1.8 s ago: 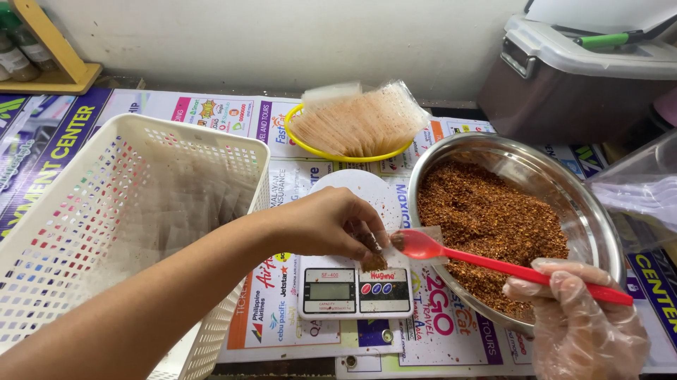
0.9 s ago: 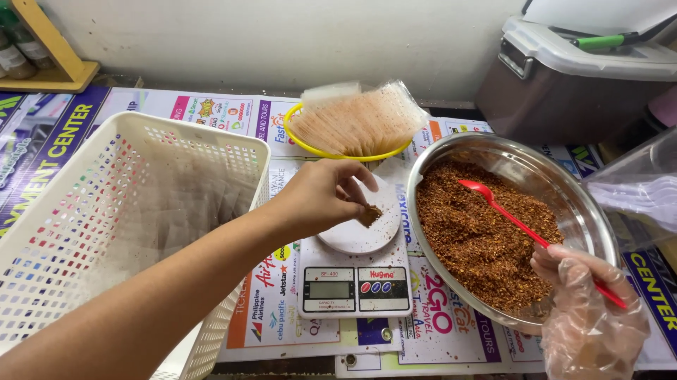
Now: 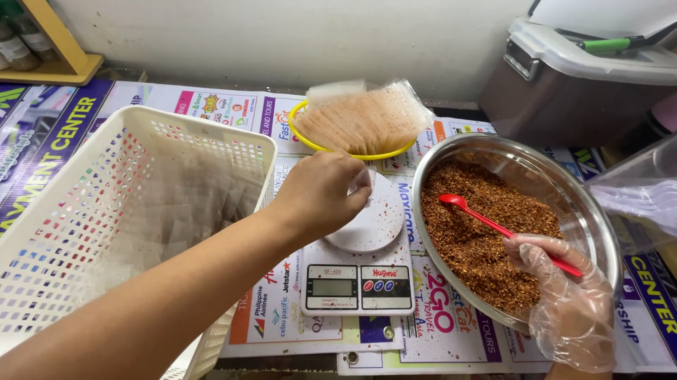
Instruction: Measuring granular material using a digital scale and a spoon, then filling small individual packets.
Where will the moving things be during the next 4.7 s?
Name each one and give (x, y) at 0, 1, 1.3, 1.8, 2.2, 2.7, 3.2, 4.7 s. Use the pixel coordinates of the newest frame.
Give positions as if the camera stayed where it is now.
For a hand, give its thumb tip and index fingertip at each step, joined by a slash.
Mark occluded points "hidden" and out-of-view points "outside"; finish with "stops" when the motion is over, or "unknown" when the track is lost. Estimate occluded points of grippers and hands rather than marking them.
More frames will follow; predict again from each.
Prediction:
red plastic spoon: (508, 232) (508, 233) (507, 234) (506, 236) (503, 235) (507, 234) (505, 237) (509, 248)
small clear plastic packet: (360, 188) (372, 193) (371, 193) (368, 201) (298, 103) (174, 285) (163, 296) (138, 338)
left hand: (362, 190)/(359, 196) (384, 202)/(370, 199) (356, 194)/(370, 165) (344, 199)/(346, 211) (316, 88)/(318, 53) (168, 274)/(180, 276) (180, 271)/(185, 279) (190, 287)/(177, 288)
right hand: (526, 256)/(522, 241) (526, 257)/(522, 242) (527, 261)/(524, 244) (524, 264)/(518, 245) (527, 261)/(516, 246) (525, 256)/(515, 243) (523, 262)/(512, 241) (589, 329)/(528, 245)

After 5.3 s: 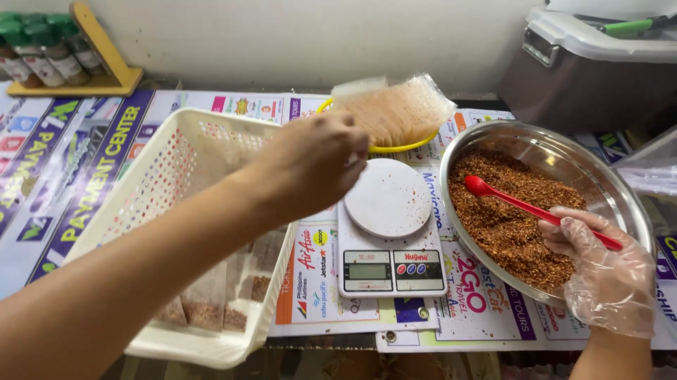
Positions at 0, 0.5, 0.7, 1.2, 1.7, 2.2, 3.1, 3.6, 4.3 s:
left hand: (366, 157)/(354, 166) (345, 112)/(351, 118) (363, 128)/(366, 128) (357, 125)/(359, 127) (355, 126)/(361, 125) (356, 107)/(366, 113) (368, 118)/(363, 112) (353, 126)/(352, 132) (365, 81)/(366, 82)

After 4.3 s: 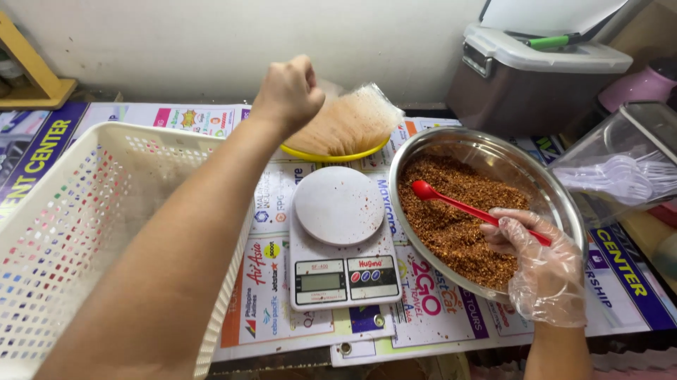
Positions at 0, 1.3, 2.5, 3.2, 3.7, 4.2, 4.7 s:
red plastic spoon: (479, 214) (493, 216) (504, 256) (432, 263) (459, 257) (488, 257) (557, 293)
small clear plastic packet: (326, 91) (366, 180) (362, 192) (373, 231) (383, 232) (386, 235) (383, 222)
left hand: (308, 87)/(309, 88) (358, 181)/(361, 190) (357, 200)/(362, 194) (358, 258)/(383, 233) (392, 268)/(349, 252) (392, 251)/(351, 249) (368, 245)/(370, 218)
right hand: (504, 228)/(497, 213) (521, 227)/(517, 217) (554, 291)/(548, 273) (471, 276)/(462, 264) (527, 282)/(504, 266) (554, 289)/(534, 271) (632, 308)/(608, 314)

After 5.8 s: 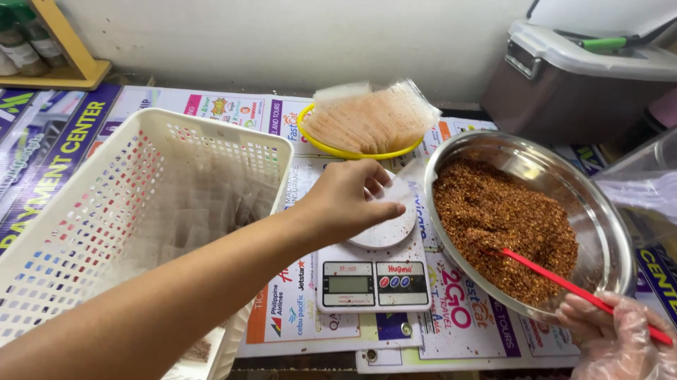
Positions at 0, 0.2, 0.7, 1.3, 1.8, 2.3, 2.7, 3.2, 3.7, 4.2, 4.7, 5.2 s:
red plastic spoon: (566, 285) (559, 276) (545, 256) (463, 249) (473, 258) (529, 226) (510, 215) (511, 221) stops
small clear plastic packet: (402, 185) (402, 197) (391, 216) (382, 223) (385, 212) (365, 218) (367, 220) (366, 219) (373, 198) (370, 221) (383, 215) (373, 203)
left hand: (404, 211)/(387, 189) (390, 219)/(387, 190) (372, 238)/(379, 203) (351, 229)/(388, 225) (381, 239)/(370, 215) (374, 231)/(383, 200) (377, 235)/(381, 220) (355, 215)/(365, 216) (382, 216)/(368, 195) (367, 225)/(370, 218) (384, 222)/(381, 219) (371, 218)/(367, 216)
right hand: (624, 303)/(602, 299) (618, 298)/(599, 292) (618, 279)/(592, 269) (506, 270)/(493, 248) (537, 307)/(515, 277) (569, 255)/(560, 234) (557, 245)/(538, 221) (555, 240)/(537, 224) stops

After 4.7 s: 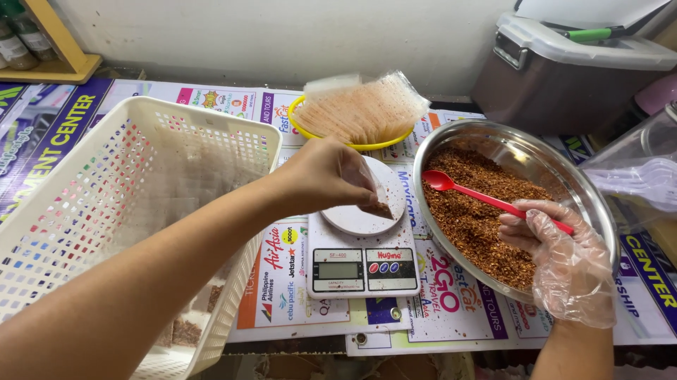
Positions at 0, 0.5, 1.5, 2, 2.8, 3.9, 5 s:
red plastic spoon: (497, 204) (496, 203) (520, 231) (490, 257) (456, 260) (533, 227) (498, 196)
small clear plastic packet: (372, 195) (363, 186) (366, 194) (367, 218) (378, 226) (377, 194) (360, 189)
left hand: (373, 202)/(370, 200) (361, 200)/(357, 199) (327, 210)/(363, 168) (331, 222)/(368, 184) (347, 232)/(386, 196) (364, 204)/(369, 199) (359, 181)/(359, 174)
right hand: (538, 222)/(521, 205) (539, 222)/(519, 206) (553, 252)/(550, 241) (554, 283)/(550, 273) (502, 272)/(492, 262) (594, 249)/(573, 245) (524, 222)/(521, 206)

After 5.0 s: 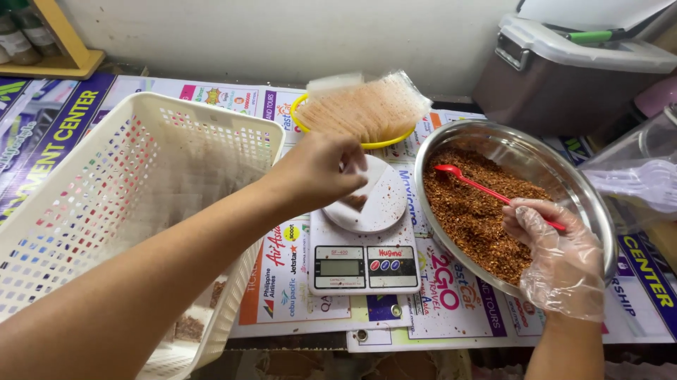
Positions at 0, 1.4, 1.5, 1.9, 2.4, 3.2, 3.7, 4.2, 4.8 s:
small clear plastic packet: (362, 188) (375, 172) (367, 178) (356, 182) (355, 193) (351, 202) (352, 189) (383, 176) (164, 241)
left hand: (360, 180)/(360, 173) (362, 180)/(356, 172) (359, 192)/(350, 183) (359, 196)/(338, 202) (345, 193)/(351, 210) (360, 190)/(357, 196) (354, 194)/(356, 184) (368, 175)/(401, 122) (143, 257)/(152, 204)
right hand: (524, 222)/(521, 206) (534, 225)/(529, 213) (534, 223)/(531, 212) (534, 228)/(530, 214) (535, 228)/(528, 215) (535, 228)/(527, 214) (540, 232)/(528, 214) (564, 264)/(527, 214) (529, 225)/(521, 212)

